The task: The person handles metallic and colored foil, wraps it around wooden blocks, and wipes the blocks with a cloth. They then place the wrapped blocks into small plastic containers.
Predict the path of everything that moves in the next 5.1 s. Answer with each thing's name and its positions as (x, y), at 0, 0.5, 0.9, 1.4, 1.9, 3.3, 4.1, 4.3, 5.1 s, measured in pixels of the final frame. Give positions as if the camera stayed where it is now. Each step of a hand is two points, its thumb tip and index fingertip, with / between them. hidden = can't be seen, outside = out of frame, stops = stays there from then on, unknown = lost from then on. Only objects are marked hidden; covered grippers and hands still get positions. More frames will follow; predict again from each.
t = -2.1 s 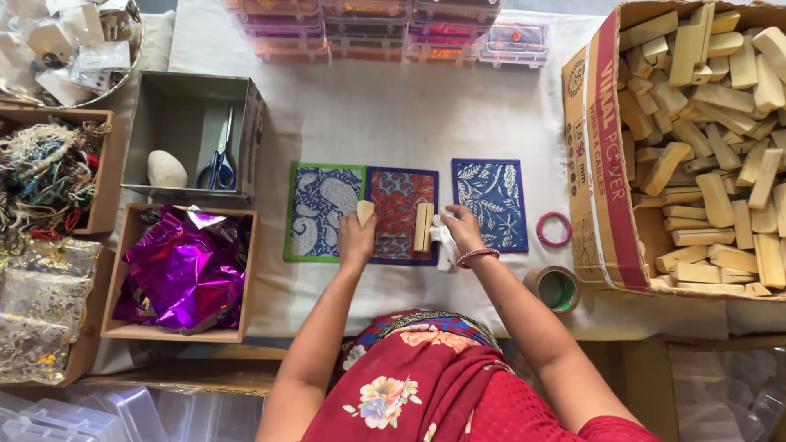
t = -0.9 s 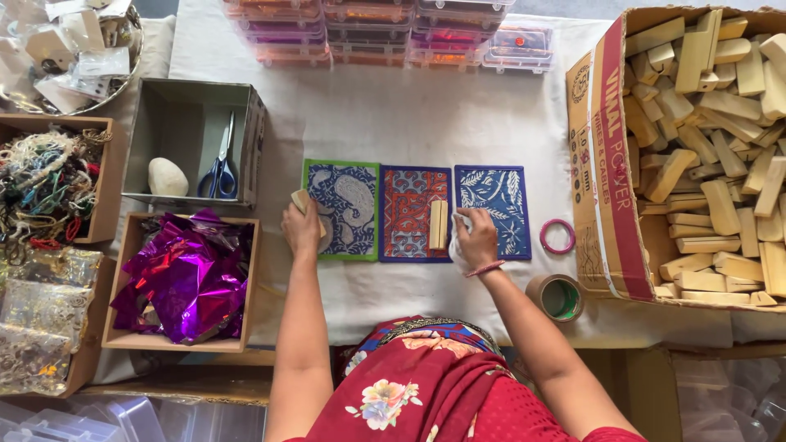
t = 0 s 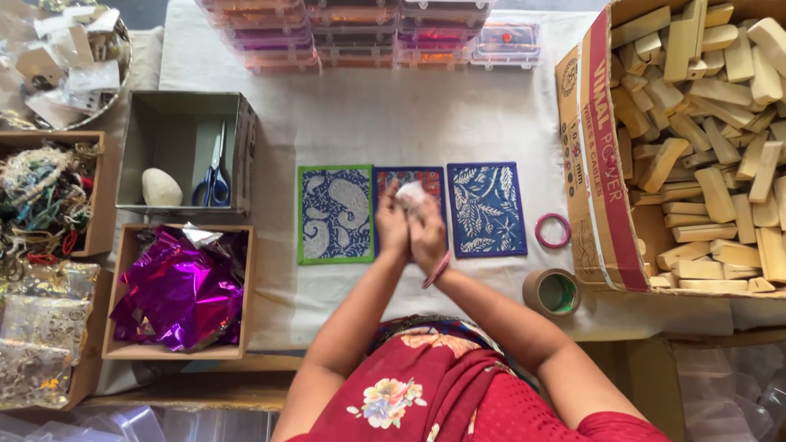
white wiping cloth: (411, 195) (406, 212) (397, 221) (388, 220) (430, 198) (407, 234) (406, 227) (424, 212) (427, 211)
left hand: (400, 197)/(400, 181) (395, 206)/(416, 198) (398, 204)/(415, 203) (392, 205)/(416, 202) (418, 221)/(406, 202) (398, 206)/(415, 205) (396, 202)/(418, 206) (420, 211)/(432, 218) (412, 209)/(400, 194)
right hand: (410, 211)/(406, 195) (398, 228)/(395, 207) (404, 211)/(400, 207) (391, 220)/(393, 201) (438, 178)/(434, 174) (405, 212)/(413, 203) (406, 225)/(403, 216) (416, 190)/(422, 179) (414, 227)/(428, 192)

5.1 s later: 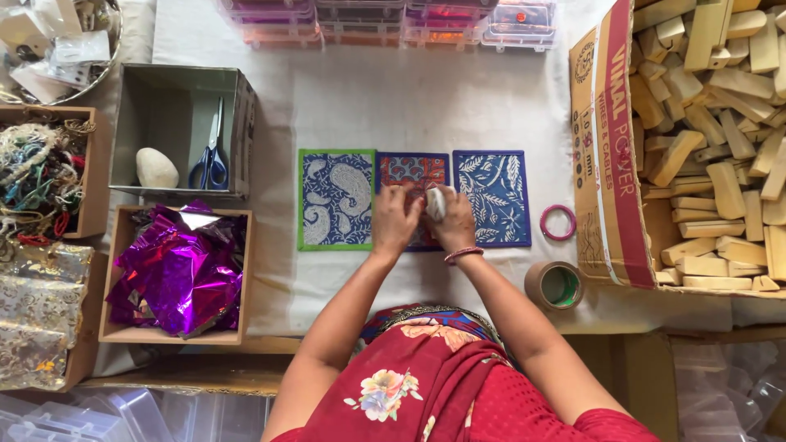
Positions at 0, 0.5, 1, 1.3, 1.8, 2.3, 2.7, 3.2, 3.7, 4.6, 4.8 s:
white wiping cloth: (436, 204) (435, 201) (439, 189) (419, 207) (425, 201) (417, 194) (421, 214) (419, 189) (411, 180) (407, 187) (411, 202)
pale wooden block: (404, 209) (395, 211) (395, 211) (395, 211) hidden hidden hidden (398, 190) (408, 168) (392, 171) (399, 183)
left hand: (421, 201)/(409, 185) (418, 194)/(439, 200) (435, 203)/(443, 200) (412, 194)/(429, 189) (410, 189)/(423, 180) (412, 188)/(429, 185) (420, 180)/(426, 167) (402, 175)/(402, 172) (400, 160)/(415, 150) (382, 153)/(396, 155) (396, 170)/(411, 165)
right hand: (422, 219)/(439, 185) (425, 203)/(433, 183) (438, 184)/(446, 167) (416, 205)/(423, 183) (426, 188)/(432, 169) (404, 215)/(404, 194) (414, 188)/(432, 164) (409, 178)/(409, 157) (403, 192)/(401, 169) (400, 193)/(395, 180) (394, 186)/(399, 164)

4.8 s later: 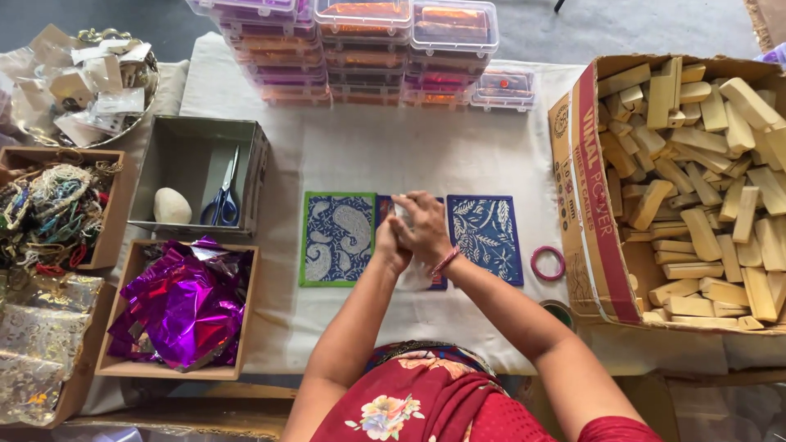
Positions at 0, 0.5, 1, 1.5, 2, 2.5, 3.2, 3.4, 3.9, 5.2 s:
white wiping cloth: (408, 233) (417, 214) (405, 211) (408, 197) (426, 197) (431, 202) (425, 205) (436, 216) (417, 229) (432, 210)
pale wooden block: (396, 217) (410, 242) (405, 201) (410, 221) (415, 240) (420, 238) (415, 225) (414, 221) (401, 217) (411, 232)
left hand: (394, 207)/(407, 203) (402, 212)/(422, 214) (404, 202)/(418, 193) (401, 206)/(415, 199) (419, 218)/(428, 211) (421, 213)/(425, 205) (417, 215)/(429, 214) (405, 206)/(414, 205) (401, 215)/(398, 203) (406, 211)/(409, 202)
right hand: (392, 219)/(396, 199) (445, 178)/(430, 180) (400, 224)/(393, 211) (400, 219)/(397, 198) (425, 193)/(420, 187) (430, 187)/(425, 183) (412, 222)/(414, 201) (447, 186)/(438, 185) (413, 233)/(413, 213) (430, 210)/(438, 190)

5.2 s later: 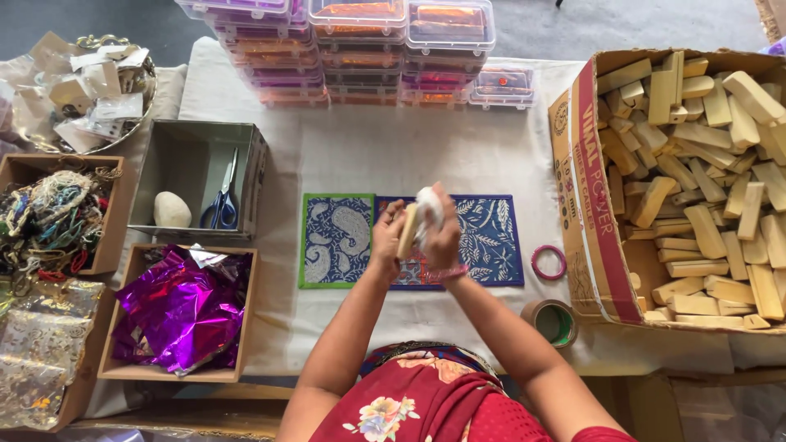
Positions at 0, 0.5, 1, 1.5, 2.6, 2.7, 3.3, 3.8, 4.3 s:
white wiping cloth: (429, 209) (399, 221) (403, 227) (424, 209) (432, 212) (425, 213) (413, 198) (422, 208) (425, 246)
pale wooden block: (408, 231) (399, 227) (390, 223) (390, 223) (395, 216) (399, 219) hidden hidden (398, 233)
pale wooden block: hidden hidden hidden hidden (428, 239) (427, 247) (427, 247) (427, 247) (413, 226)
left hand: (403, 211)/(406, 201) (397, 199)/(412, 197) (402, 212)/(421, 205) (419, 214)/(431, 223) (396, 220)/(396, 196) (403, 208)/(390, 193) (386, 191)/(416, 189) (418, 209)/(427, 202) (400, 216)/(394, 210)
right hand: (426, 208)/(434, 188) (402, 229)/(410, 203) (402, 217)/(408, 195) (423, 200)/(427, 191) (429, 219)/(422, 211) (418, 216)/(417, 203) (409, 193)/(407, 180) (421, 182)/(421, 172) (420, 222)/(423, 212)

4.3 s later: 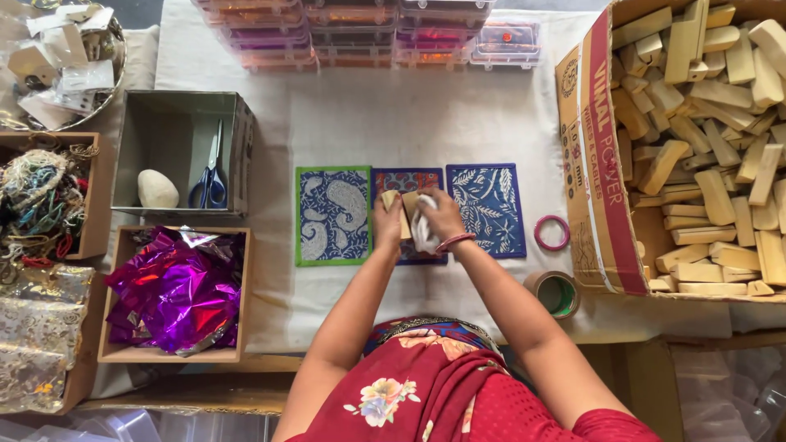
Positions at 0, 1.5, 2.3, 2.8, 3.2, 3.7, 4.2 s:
white wiping cloth: (424, 226) (437, 195) (430, 219) (427, 214) (424, 225) (430, 219) (427, 213)
pale wooden block: (395, 214) (420, 216) (403, 209) hidden hidden hidden hidden
left hand: (398, 195)/(392, 188) (411, 193)/(427, 178) (386, 209)/(402, 204) (397, 202)/(406, 195) stops
right hand: (419, 201)/(421, 191) (431, 180)/(427, 174) (397, 225)/(383, 210) (406, 218)/(398, 197) (408, 225)/(397, 207) (407, 231)/(393, 218) (409, 229)/(400, 216)

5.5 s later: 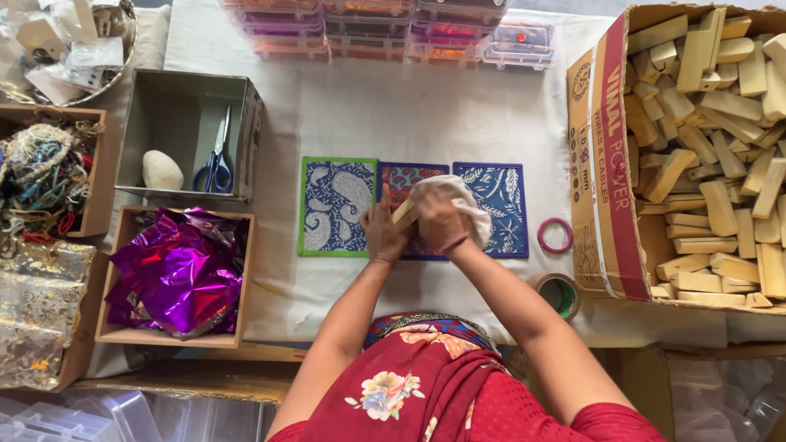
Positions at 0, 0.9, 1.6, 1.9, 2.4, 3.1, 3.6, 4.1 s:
white wiping cloth: (452, 205) (447, 202) (440, 212) (433, 210) (432, 210) (426, 209) (426, 180) (424, 227)
pale wooden block: (404, 215) hidden (420, 205) (416, 196) (415, 189) (413, 179) (423, 182) (427, 186)
left hand: (415, 220)/(383, 186) (410, 218)/(392, 187) (429, 216)/(422, 196) (419, 205)/(422, 196) (409, 198)/(423, 185) (400, 184)/(426, 181) (410, 190)/(430, 179) (408, 198)/(426, 192)
right hand: (417, 213)/(409, 199) (423, 217)/(413, 210) (435, 177)/(432, 170) (437, 180)/(436, 170) (428, 197)/(428, 173) (417, 219)/(413, 199) (424, 200)/(434, 172) (421, 207)/(429, 195)

